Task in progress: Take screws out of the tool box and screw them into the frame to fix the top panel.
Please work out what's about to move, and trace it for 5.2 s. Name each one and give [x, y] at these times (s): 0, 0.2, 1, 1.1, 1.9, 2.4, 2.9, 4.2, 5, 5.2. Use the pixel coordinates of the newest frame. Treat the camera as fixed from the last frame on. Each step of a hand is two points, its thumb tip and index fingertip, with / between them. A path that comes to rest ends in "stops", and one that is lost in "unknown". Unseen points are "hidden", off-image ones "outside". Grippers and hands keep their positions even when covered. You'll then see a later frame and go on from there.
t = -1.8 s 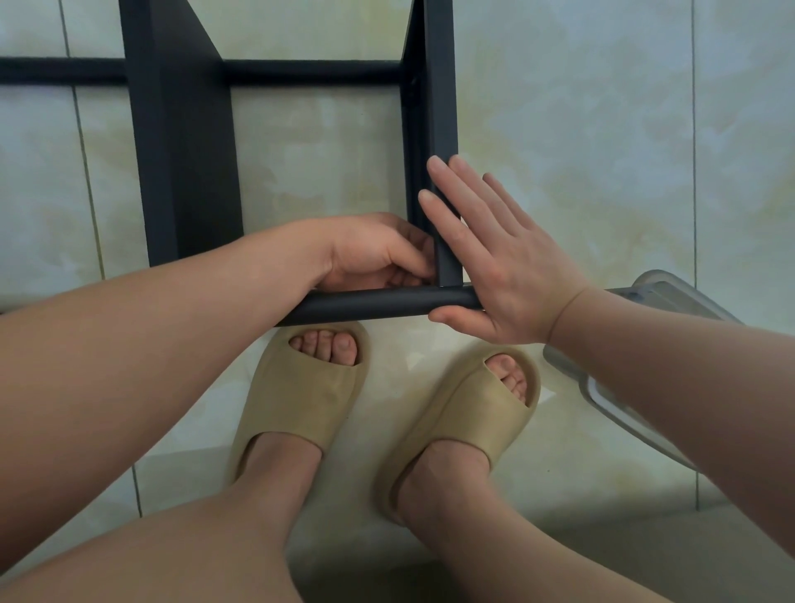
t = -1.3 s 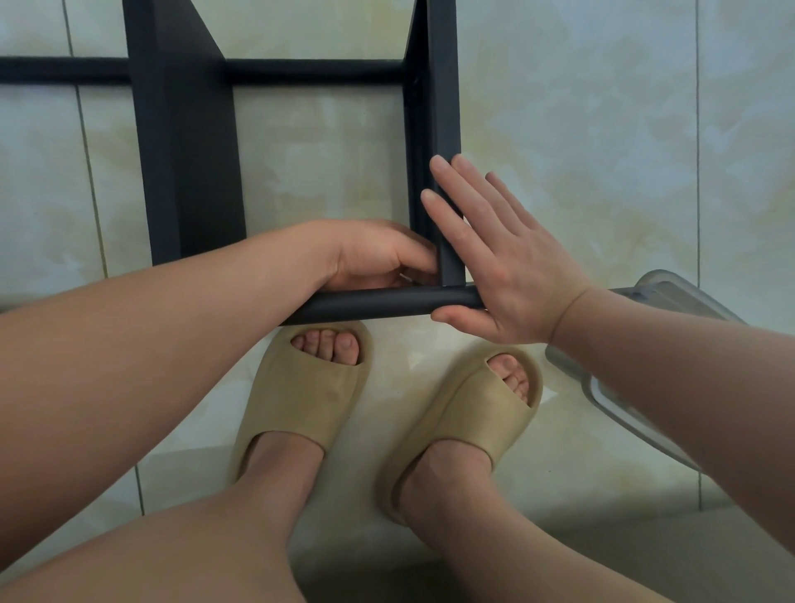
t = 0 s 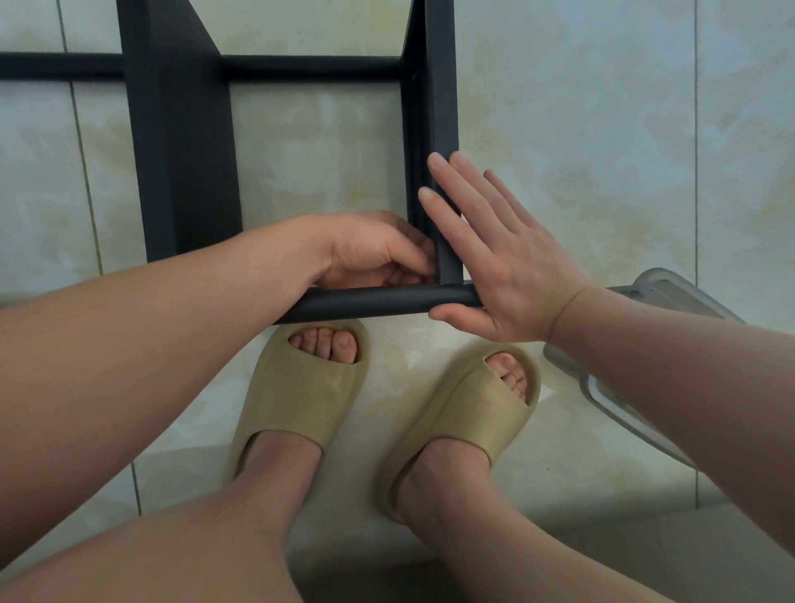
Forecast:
black metal shelf rack: [205, 159] [205, 159] [205, 160] [206, 160] [206, 160] [207, 161] [199, 133] [213, 161] [205, 48] [205, 48]
left hand: [429, 279]/[439, 278] [430, 280]/[442, 277] [430, 280]/[442, 277] [435, 280]/[448, 280] [432, 279]/[445, 280] [432, 279]/[446, 277] [414, 274]/[374, 309] outside outside outside
right hand: [422, 292]/[433, 182] [422, 290]/[434, 181] [422, 292]/[433, 182] [422, 292]/[433, 181] [424, 292]/[432, 182] [423, 291]/[432, 183] [426, 299]/[433, 191] [607, 91]/outside [678, 204]/[751, 28] [763, 354]/outside

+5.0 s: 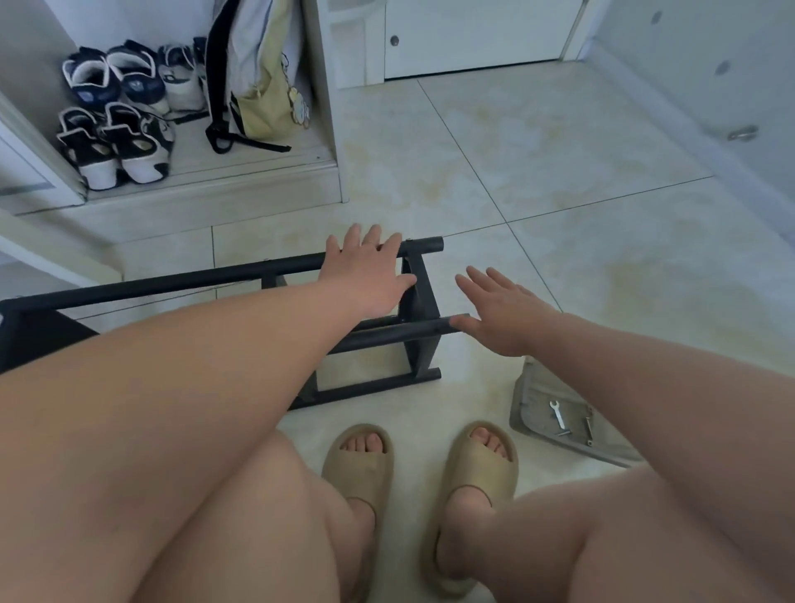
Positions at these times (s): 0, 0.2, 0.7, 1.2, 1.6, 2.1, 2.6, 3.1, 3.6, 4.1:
silver screw: [564, 434] [564, 434] [564, 434] [564, 434] [562, 427] [580, 348] [478, 354] [449, 339] [442, 337] [438, 337]
left hand: [410, 269]/[394, 230] [464, 294]/[451, 246] [555, 407]/[561, 378] [542, 437]/[528, 425] [540, 438]/[530, 424] [550, 375]/[533, 375] [416, 310]/[413, 316] [417, 302]/[397, 326] [428, 313]/[422, 327] [429, 316]/[425, 339]
right hand: [452, 313]/[457, 271] [499, 346]/[505, 300] [605, 406]/[606, 402] [589, 436]/[577, 428] [574, 433]/[567, 429] [592, 343]/[591, 340] [482, 356]/[488, 359] [463, 346]/[460, 347] [450, 348]/[448, 349] [445, 348]/[443, 348]

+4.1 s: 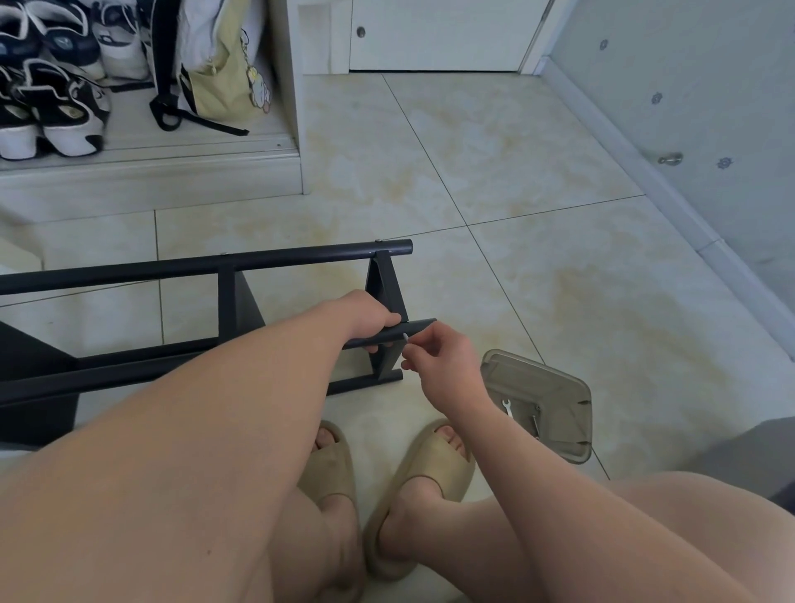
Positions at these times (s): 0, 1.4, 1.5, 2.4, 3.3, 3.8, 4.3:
left hand: [396, 316]/[391, 339] [455, 306]/[447, 314] [488, 325]/[477, 334] [504, 437]/[499, 421] [507, 370]/[507, 384] [459, 281]/[483, 315] [356, 304]/[374, 313]
right hand: [412, 349]/[410, 349] [501, 342]/[509, 332] [532, 359]/[538, 341] [550, 413]/[545, 417] [552, 364]/[549, 361] [497, 293]/[483, 289] [407, 340]/[415, 318]

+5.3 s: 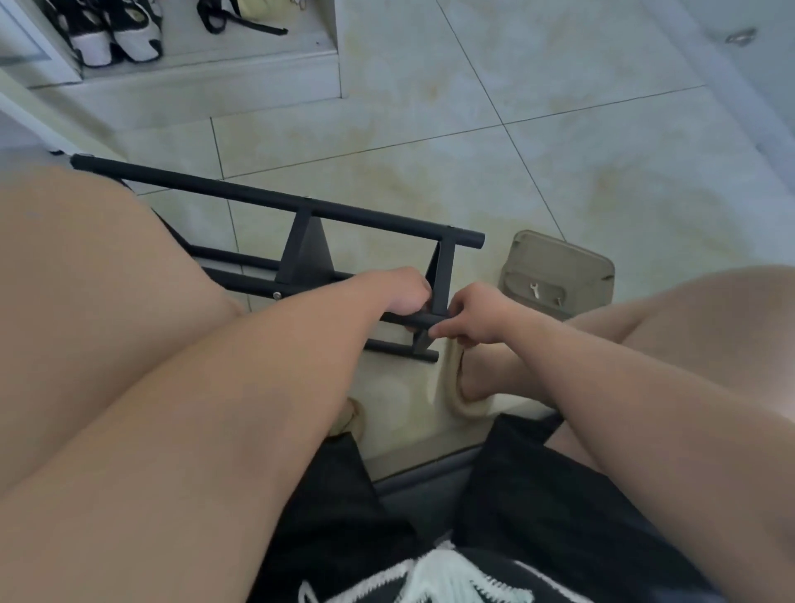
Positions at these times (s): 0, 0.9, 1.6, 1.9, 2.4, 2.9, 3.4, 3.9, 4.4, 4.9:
black metal shelf rack: [298, 259] [296, 277] [295, 272] stops
left hand: [416, 303]/[423, 314] [420, 318]/[419, 332] [423, 336]/[420, 340] [419, 341]/[420, 345] [421, 343]/[434, 349] stops
right hand: [428, 334]/[451, 331] [421, 367]/[443, 253] stops

